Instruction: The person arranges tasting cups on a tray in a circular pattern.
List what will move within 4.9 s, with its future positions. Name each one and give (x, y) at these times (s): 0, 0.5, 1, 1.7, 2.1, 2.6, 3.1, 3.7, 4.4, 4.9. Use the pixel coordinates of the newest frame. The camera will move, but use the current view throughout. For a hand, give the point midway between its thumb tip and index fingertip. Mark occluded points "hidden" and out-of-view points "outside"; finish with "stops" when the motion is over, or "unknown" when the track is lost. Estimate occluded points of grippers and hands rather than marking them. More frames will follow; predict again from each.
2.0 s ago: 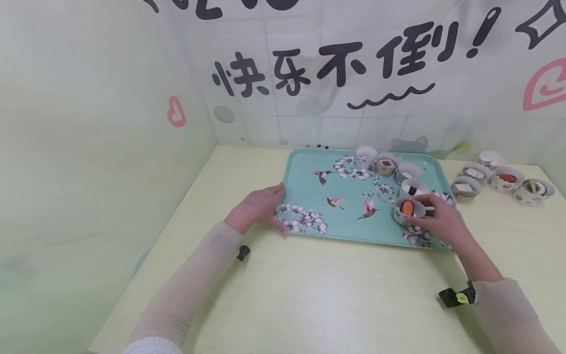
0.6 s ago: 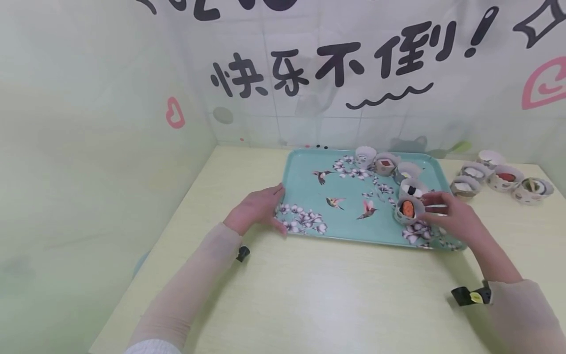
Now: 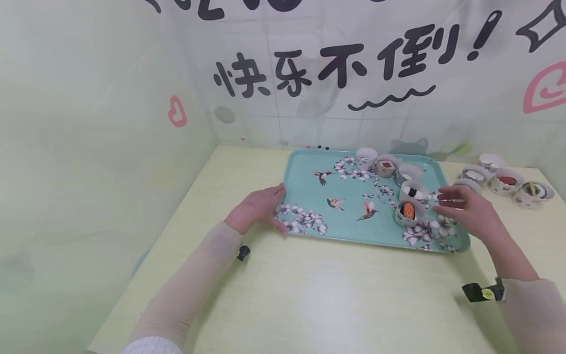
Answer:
right hand: (425, 200) (442, 192) (458, 190) (477, 188) (483, 190) (485, 191) (477, 191) (465, 188) stops

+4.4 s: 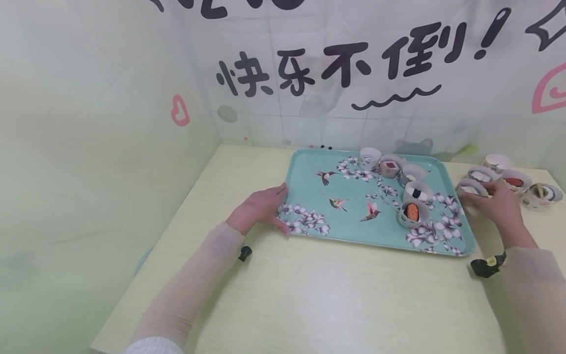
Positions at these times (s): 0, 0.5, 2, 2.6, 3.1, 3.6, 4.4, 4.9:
tasting cup with white sushi: (473, 192) (475, 192) (467, 189) (439, 190) (418, 189) (400, 194) (390, 206) (390, 211)
right hand: (467, 188) (470, 189) (457, 188) (429, 187) (407, 186) (390, 193) (381, 204) (380, 209)

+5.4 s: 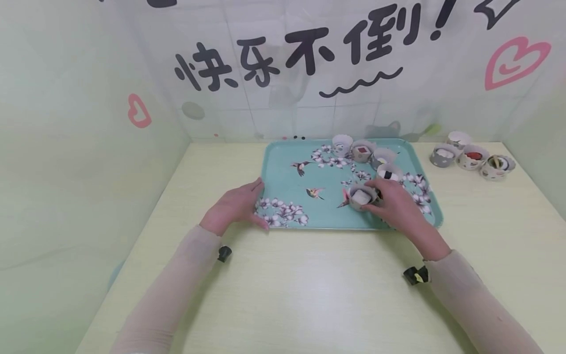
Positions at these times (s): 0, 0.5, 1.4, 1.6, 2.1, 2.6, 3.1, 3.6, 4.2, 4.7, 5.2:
right hand: (356, 196) (372, 188) (404, 173) (412, 168) (435, 157) (457, 152) (485, 149) (502, 152) (501, 161) unknown

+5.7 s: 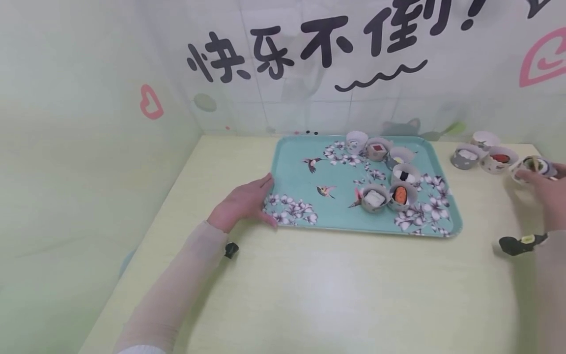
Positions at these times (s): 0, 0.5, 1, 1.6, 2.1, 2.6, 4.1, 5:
tasting cup with sushi roll: (533, 168) (525, 165) (504, 158) (458, 154) (413, 156) (372, 164) (351, 194) (351, 194)
right hand: (522, 164) (514, 161) (489, 154) (441, 153) (398, 154) (359, 164) (344, 192) (371, 178)

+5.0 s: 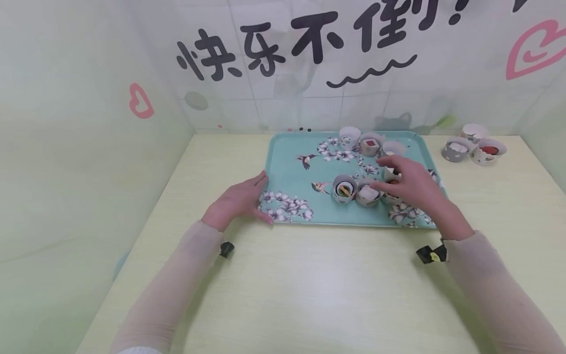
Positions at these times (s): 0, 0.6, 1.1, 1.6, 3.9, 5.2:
right hand: (365, 174) (383, 169) (411, 153) (445, 141) unknown

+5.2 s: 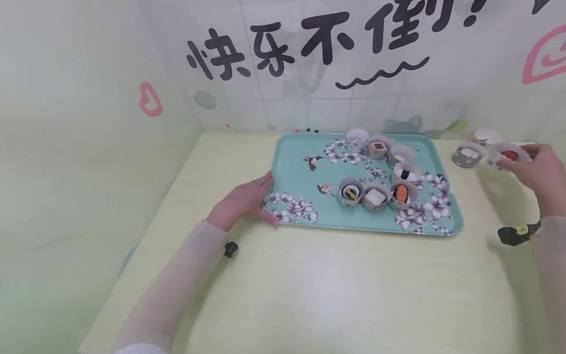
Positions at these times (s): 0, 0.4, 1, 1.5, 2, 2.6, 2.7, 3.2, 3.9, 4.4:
tasting cup with red-topped sushi: (508, 156) (495, 155) (454, 155) (421, 154) (386, 157) (350, 161) (345, 161) (332, 173) (331, 184) (331, 183)
right hand: (506, 155) (490, 152) (445, 152) (411, 151) (375, 154) (340, 159) (336, 160) (324, 170) (323, 181) (326, 175)

